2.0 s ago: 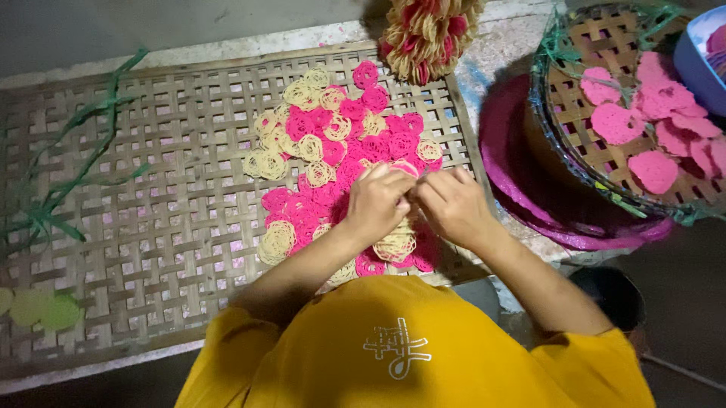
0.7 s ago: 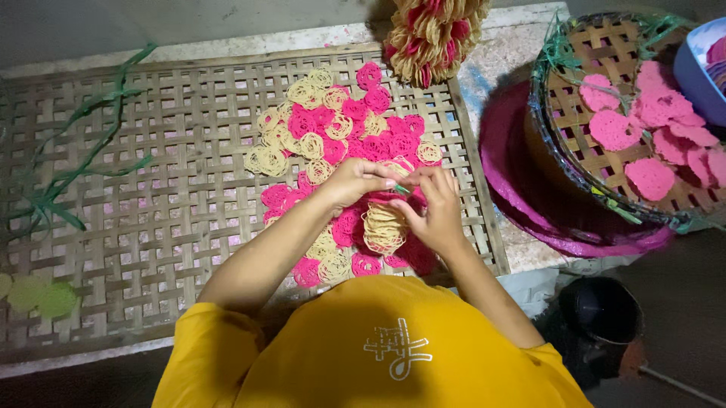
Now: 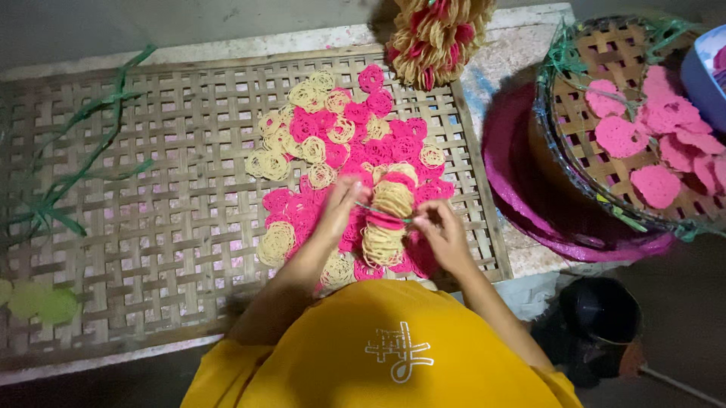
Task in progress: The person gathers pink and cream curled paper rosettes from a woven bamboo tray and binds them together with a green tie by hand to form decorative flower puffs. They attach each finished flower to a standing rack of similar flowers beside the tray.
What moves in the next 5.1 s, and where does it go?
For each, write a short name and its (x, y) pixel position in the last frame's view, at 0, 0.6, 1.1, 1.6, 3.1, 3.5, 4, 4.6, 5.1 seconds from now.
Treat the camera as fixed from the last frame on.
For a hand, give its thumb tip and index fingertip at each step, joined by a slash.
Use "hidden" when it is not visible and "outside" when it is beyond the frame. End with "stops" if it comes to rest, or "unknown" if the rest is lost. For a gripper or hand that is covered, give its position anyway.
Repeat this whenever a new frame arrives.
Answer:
pink and cream flower puff: (388, 215) (374, 203) (390, 211) (403, 190) outside outside outside outside (400, 106)
left hand: (359, 183)/(366, 179) (319, 176)/(363, 177) (328, 183)/(374, 183) (335, 166)/(377, 164) (283, 175)/(312, 168) (252, 191)/(282, 184) (342, 119)/(353, 108) (356, 36)/outside (397, 148)/(326, 39)
right hand: (417, 219)/(420, 214) (400, 222)/(426, 178) (419, 229)/(447, 165) (414, 203)/(409, 146) outside outside outside outside (408, 128)/(412, 45)

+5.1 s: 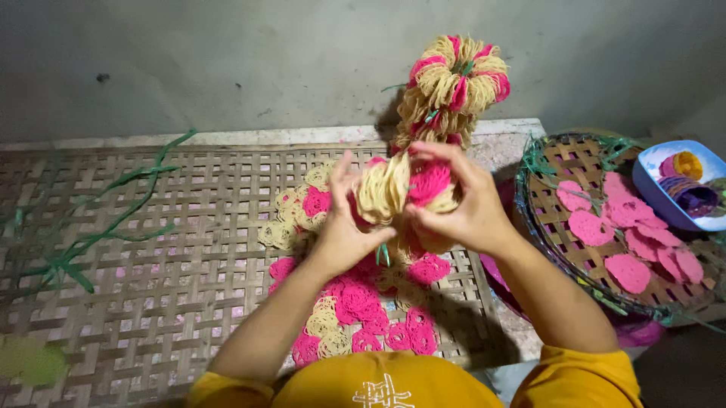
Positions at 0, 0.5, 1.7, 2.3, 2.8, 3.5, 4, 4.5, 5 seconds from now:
pink and cream flower puff: (406, 195) (396, 234) (384, 283) (392, 267) (367, 260) (365, 268) (365, 274) (378, 254) (515, 23)
left hand: (402, 227)/(352, 144) (387, 270)/(379, 204) (334, 247)/(384, 274) (338, 234)/(379, 234) (325, 228)/(362, 238) (326, 226)/(365, 228) (324, 231)/(363, 237) (318, 215)/(361, 217) (245, 243)/(273, 231)
right hand: (412, 212)/(417, 153) (404, 251)/(422, 194) (423, 279)/(421, 241) (419, 261)/(424, 208) (399, 320)/(380, 267) (399, 290)/(380, 274) (398, 294)/(374, 275) (410, 244)/(382, 236) (505, 11)/outside

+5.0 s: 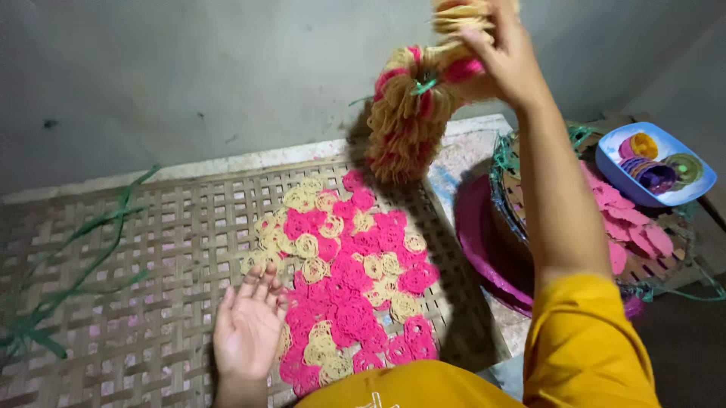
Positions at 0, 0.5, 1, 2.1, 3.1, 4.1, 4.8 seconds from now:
pink and cream flower puff: (471, 34) (437, 51) (431, 50) (425, 75) stops
green plastic tie: (96, 290) (96, 290) (96, 290) (96, 290) (96, 290) (125, 279) (366, 307)
left hand: (228, 284)/(257, 267) (180, 326)/(204, 308) (222, 306)/(242, 289) (283, 364)/(238, 333) (151, 333)/(106, 320) (173, 234)/(169, 233) (379, 290)/(378, 285)
right hand: (460, 25)/outside (399, 75)/(426, 23) (389, 59)/outside (370, 337)/(378, 287) (388, 354)/(383, 333) (399, 343)/(392, 333) (384, 302)/(383, 299)

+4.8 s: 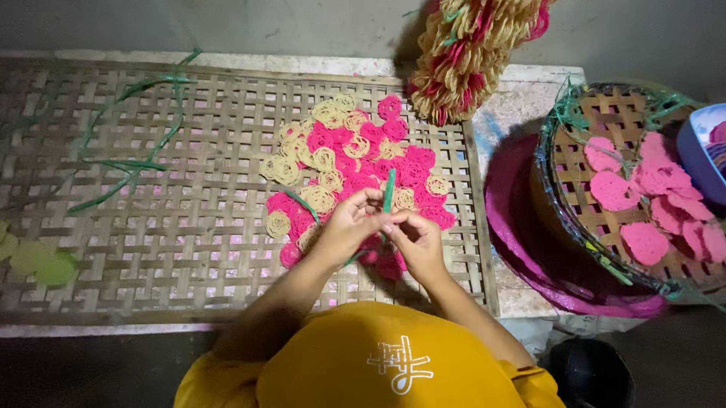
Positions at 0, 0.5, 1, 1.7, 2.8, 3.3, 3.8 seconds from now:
green plastic tie: (369, 232) (375, 238) (387, 230) (257, 137) (140, 213) stops
green plastic tie: (127, 165) (127, 165) (127, 165) (127, 165) (279, 148) (377, 230) (388, 235)
left hand: (384, 214)/(384, 209) (379, 211)/(385, 212) (395, 238)/(400, 229) (238, 179)/(238, 155) (274, 137)/(271, 135) (379, 213)/(374, 201) (384, 217)/(384, 211)
right hand: (386, 228)/(386, 226) (407, 221)/(408, 222) (433, 182)/(431, 174) (395, 255)/(388, 265) (397, 215)/(394, 214) (386, 214)/(386, 210) (393, 213)/(391, 211)

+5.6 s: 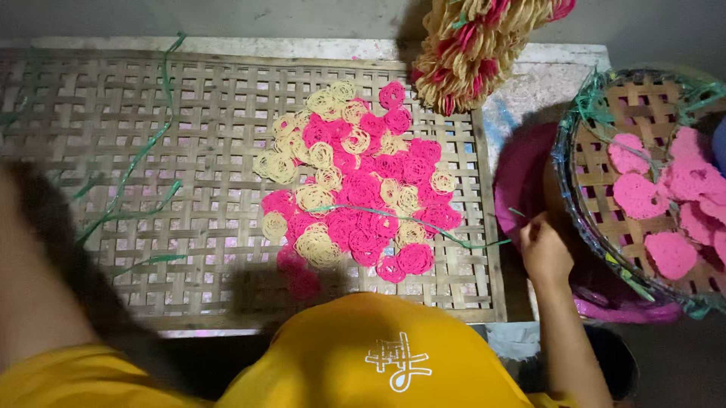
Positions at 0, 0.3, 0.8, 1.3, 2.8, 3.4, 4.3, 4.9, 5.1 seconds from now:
green plastic tie: (420, 223) (411, 218) (394, 231) (396, 239) (470, 261) (452, 238) (485, 268) (483, 261) (481, 259)
cream curled rosette: (411, 233) (411, 233) (411, 233) (411, 233) (404, 221) (427, 254) hidden hidden hidden
cream curled rosette: (406, 201) (406, 201) (406, 201) (406, 201) (406, 201) (406, 201) (423, 220) (438, 223) (444, 227)
right hand: (524, 226)/(532, 228) (490, 215)/(491, 216) (414, 242)/(413, 247) (431, 269)/(431, 262) (411, 230)/(416, 229) (441, 259)/(443, 253) (430, 243)/(432, 241) (423, 239)/(426, 235) (426, 238)/(431, 231)

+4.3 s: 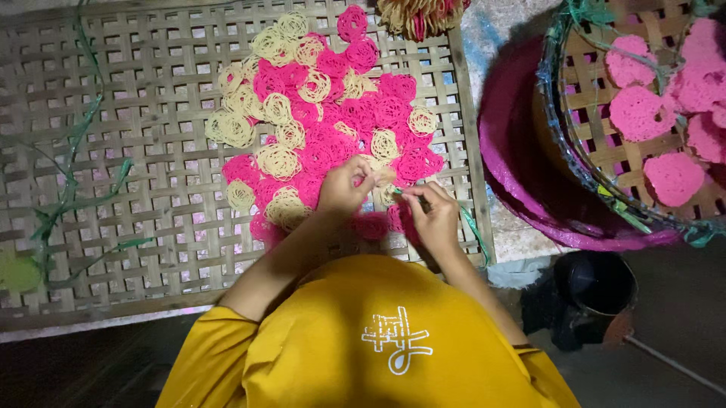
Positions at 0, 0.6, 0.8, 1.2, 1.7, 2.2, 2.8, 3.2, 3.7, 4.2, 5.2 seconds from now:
green plastic tie: (465, 215) (462, 209) (461, 207) (425, 187) (430, 185) (468, 198) (470, 203) (437, 184) (489, 225) (478, 206) (484, 219)
cream curled rosette: (380, 176) (389, 180) (395, 185) (428, 209) (440, 221) hidden hidden hidden hidden hidden hidden
cream curled rosette: hidden (368, 164) (368, 164) (368, 164) (368, 164) (395, 175) (408, 193) (436, 200) (432, 198) hidden hidden
cream curled rosette: (385, 144) (385, 144) (385, 144) (385, 144) (385, 144) (385, 144) (385, 144) (385, 144) (384, 143) (384, 150) (418, 197)
left hand: (377, 178)/(371, 173) (383, 185)/(388, 170) (393, 190)/(400, 176) (411, 185)/(419, 179) (395, 196)/(415, 183) (386, 174)/(393, 168) (401, 193)/(411, 189) (416, 185)/(424, 181) (386, 178)/(393, 150) (380, 153)/(382, 151) (410, 189)/(416, 185)
right hand: (407, 194)/(409, 192) (398, 191)/(401, 187) (402, 190)/(406, 181) (444, 206)/(437, 198) (445, 193)/(444, 189) (419, 195)/(421, 194) (415, 197)/(420, 182) (460, 204)/(448, 192) (435, 178)/(435, 175) (414, 183)/(414, 179) (429, 194)/(430, 186)

